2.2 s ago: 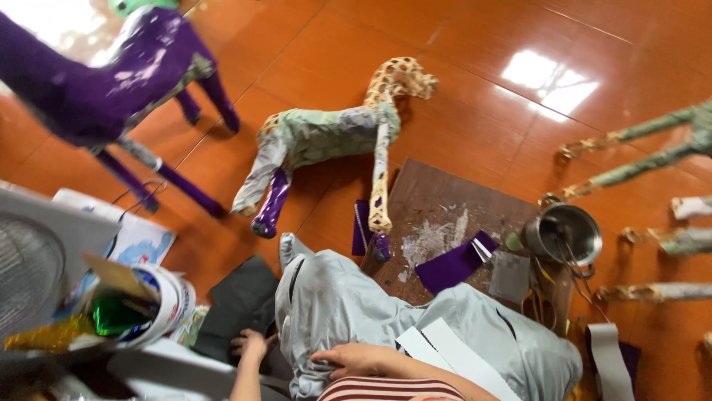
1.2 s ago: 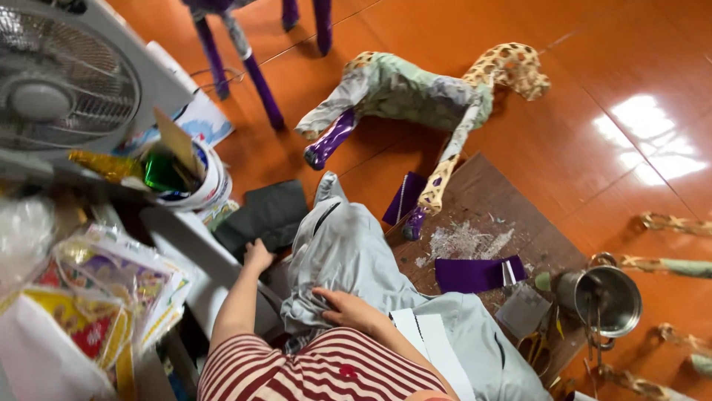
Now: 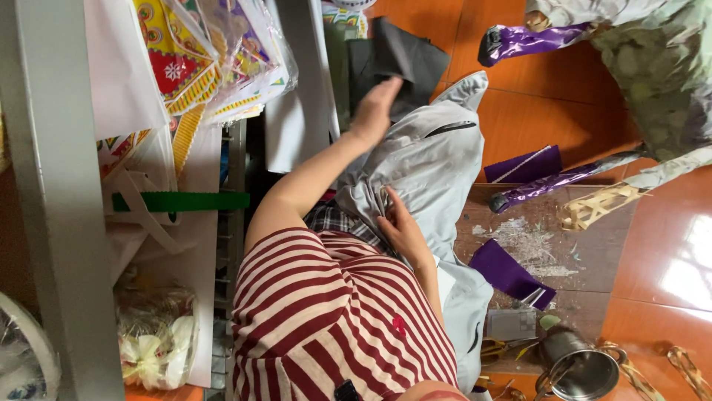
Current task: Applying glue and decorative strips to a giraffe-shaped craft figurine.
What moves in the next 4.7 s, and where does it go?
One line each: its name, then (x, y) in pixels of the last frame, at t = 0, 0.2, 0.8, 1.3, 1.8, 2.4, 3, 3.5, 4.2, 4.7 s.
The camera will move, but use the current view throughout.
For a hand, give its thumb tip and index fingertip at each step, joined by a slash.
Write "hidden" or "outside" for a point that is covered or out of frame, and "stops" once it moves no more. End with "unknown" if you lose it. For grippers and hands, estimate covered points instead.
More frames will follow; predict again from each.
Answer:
paper-covered woven giraffe figurine: (662, 84) (662, 84) (662, 84) (662, 84) (631, 67) (648, 87) (685, 99) outside stops
black paper sheet: (398, 61) (464, 113) (468, 207) (460, 231) (442, 231) (453, 222) (476, 235) (479, 222) (474, 222) (483, 234)
left hand: (383, 98)/(398, 78) (441, 165)/(453, 157) (422, 222)/(451, 225) (510, 141)/(507, 140) (537, 162)/(531, 180) (524, 185)/(529, 170) (546, 108)/(544, 146) (546, 146)/(540, 165) (552, 210)/(548, 215) (550, 239)/(542, 234)
right hand: (379, 220)/(388, 187) (420, 208)/(426, 189) (467, 225)/(468, 214) (466, 245)/(461, 238) (451, 249)/(447, 240) (466, 246)/(454, 232) (485, 254)/(465, 233) (491, 235)/(474, 212) (502, 239)/(474, 218) (507, 248)/(486, 225)

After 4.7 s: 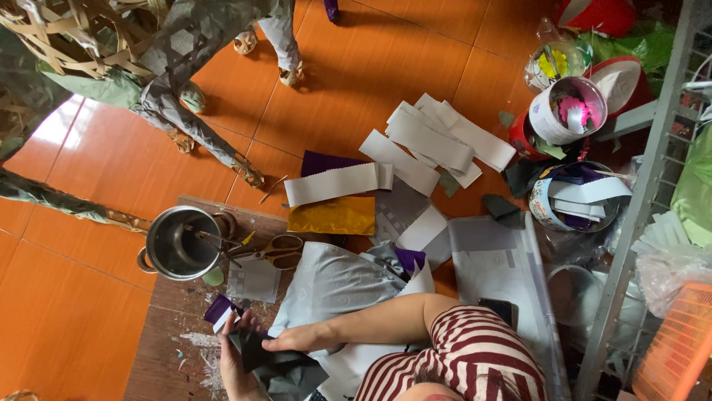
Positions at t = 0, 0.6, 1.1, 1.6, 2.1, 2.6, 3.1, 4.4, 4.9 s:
paper-covered woven giraffe figurine: (20, 397) (20, 397) (20, 397) (20, 397) (20, 397) (20, 397) (20, 397) outside outside
black paper sheet: (278, 365) (250, 345) (242, 339) (242, 326) (261, 344) (260, 363) outside (232, 393) (251, 367)
left hand: (224, 333)/(231, 315) (223, 347)/(214, 334) (207, 353)/(209, 344) (211, 351)/(216, 335) (245, 382)/(251, 358) (256, 394)/(257, 374) outside/(234, 377) (214, 397)/(218, 387) (223, 380)/(217, 360)
right hand: (264, 343)/(271, 367) (263, 346)/(256, 301) (268, 342)/(264, 318) (274, 310)/(270, 307) (274, 318)/(267, 314) (266, 329)/(255, 318) (251, 394)/outside outside/(217, 395) (227, 371)/(231, 360)

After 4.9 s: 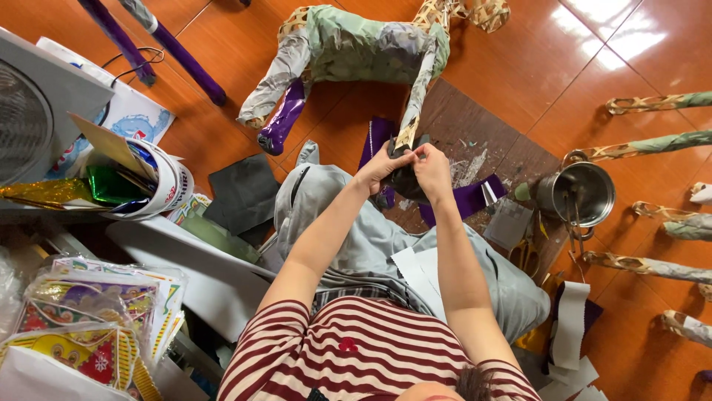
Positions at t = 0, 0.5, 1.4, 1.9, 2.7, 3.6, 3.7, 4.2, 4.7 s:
paper-covered woven giraffe figurine: (373, 50) (368, 51) (373, 49) (379, 59) (348, 51) (406, 36) (408, 30) (391, 37) (385, 70)
black paper sheet: (405, 173) (412, 171) (406, 168) (402, 164) (379, 161) (379, 180) (380, 180) (378, 185) (387, 194)
long purple strip with white backing: (429, 271) (429, 271) (429, 271) (429, 271) (469, 266) (578, 239) (591, 236) (576, 176) (471, 203)
left hand: (410, 152)/(403, 137) (415, 157)/(405, 138) (416, 155)/(412, 144) (417, 142)/(417, 138) (397, 148)/(394, 151) (397, 171)/(393, 170) (398, 171)/(395, 171) (397, 170)/(401, 167) (383, 145)/(396, 145)
right hand: (410, 152)/(415, 155) (423, 203)/(418, 200) (420, 165)/(427, 150) (419, 142)/(419, 143) (449, 254)/(458, 255) unknown

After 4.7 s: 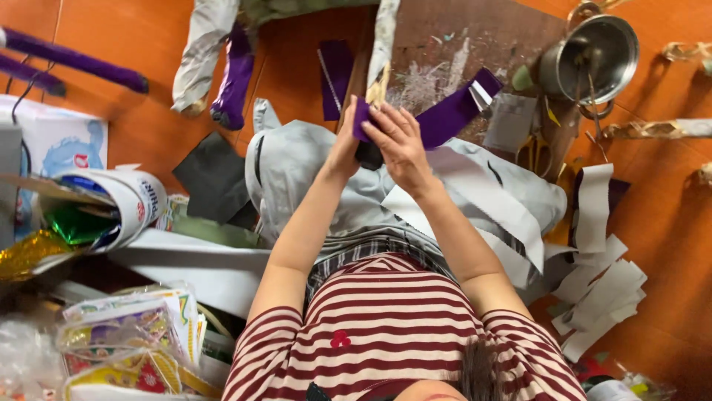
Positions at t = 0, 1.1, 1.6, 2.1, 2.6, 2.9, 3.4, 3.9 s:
paper-covered woven giraffe figurine: (323, 7) (381, 52) outside outside outside (393, 51) (392, 55) (398, 56)
long purple strip with white backing: (456, 162) (443, 155) (436, 147) (419, 150) (439, 150) (446, 140) (453, 130) (462, 133)
left hand: (347, 103)/(364, 97) (338, 126)/(355, 124) (360, 134)/(361, 130) (355, 129)/(358, 130) (362, 127)/(365, 117) (392, 126)/(385, 110) (397, 126)/(384, 104) (400, 144)/(387, 108)
right hand: (381, 134)/(368, 119) (370, 151)/(359, 128) (402, 159)/(392, 178) (414, 139)/(415, 140) (418, 131)/(417, 134) (416, 131)/(414, 132) (398, 147)/(400, 145) (411, 134)/(409, 141)

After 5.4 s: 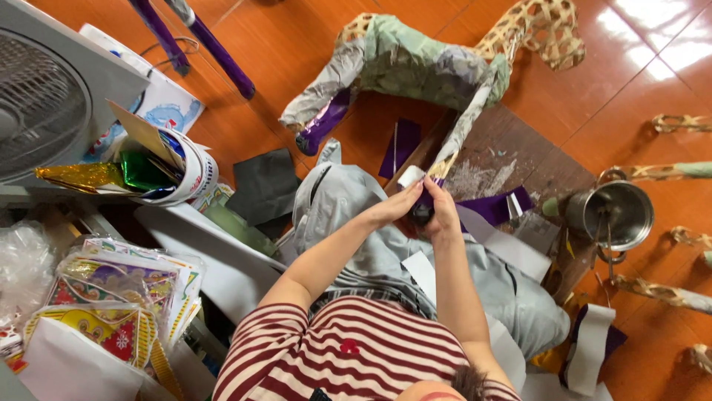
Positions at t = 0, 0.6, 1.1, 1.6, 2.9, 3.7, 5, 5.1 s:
paper-covered woven giraffe figurine: (425, 69) (435, 68) (450, 58) (445, 56) (434, 59) (431, 48) (447, 56) (449, 54)
long purple strip with white backing: (478, 228) (400, 146) (454, 170) (461, 177) (417, 105) (437, 153) (498, 82) (516, 113)
left hand: (420, 185)/(426, 174) (399, 140)/(381, 105) (500, 196)/(533, 175) (446, 187)/(439, 166) (431, 106)/(416, 66) (440, 158)/(431, 135) (497, 125)/(524, 83) (491, 143)/(509, 98)
right hand: (428, 176)/(422, 175) (430, 178)/(429, 174) (454, 188)/(462, 179) (475, 183)/(481, 177) (428, 153)/(433, 151) (442, 162)/(437, 166) (442, 143)/(446, 140) (454, 143)/(453, 139)

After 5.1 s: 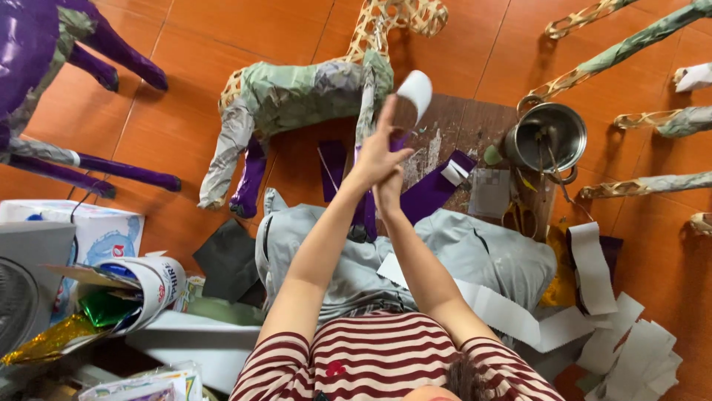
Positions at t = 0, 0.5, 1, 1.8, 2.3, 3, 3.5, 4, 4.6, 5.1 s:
paper-covered woven giraffe figurine: (311, 91) (308, 85) (312, 88) (316, 80) (313, 78) (308, 72) (312, 76) (295, 79) (314, 79) (307, 73)
long purple strip with white backing: (406, 106) (373, 149) (353, 161) (382, 128) (364, 134) (358, 114) (363, 132) (351, 113) (362, 126) (359, 137)
wooden glue brush: (542, 154) (542, 154) (542, 154) (542, 154) (542, 154) (542, 154) (570, 129) (435, 119) (394, 121) (546, 133)
left hand: (399, 144)/(389, 99) (374, 152)/(360, 134) (374, 165)/(357, 135) (377, 116)/(356, 83) (372, 140)/(354, 122) (357, 108)/(329, 71) (362, 99)/(363, 88) (354, 115)/(351, 84) (361, 130)/(363, 89) (367, 114)/(355, 74)
right hand: (368, 158)/(367, 154) (375, 152)/(373, 160) (357, 136)/(352, 140) (374, 127)/(366, 141) (381, 134)/(371, 143) (366, 93)/(347, 103) (550, 138)/(551, 135) (454, 158)/(451, 147) (416, 151)/(410, 140) (529, 146)/(523, 142)

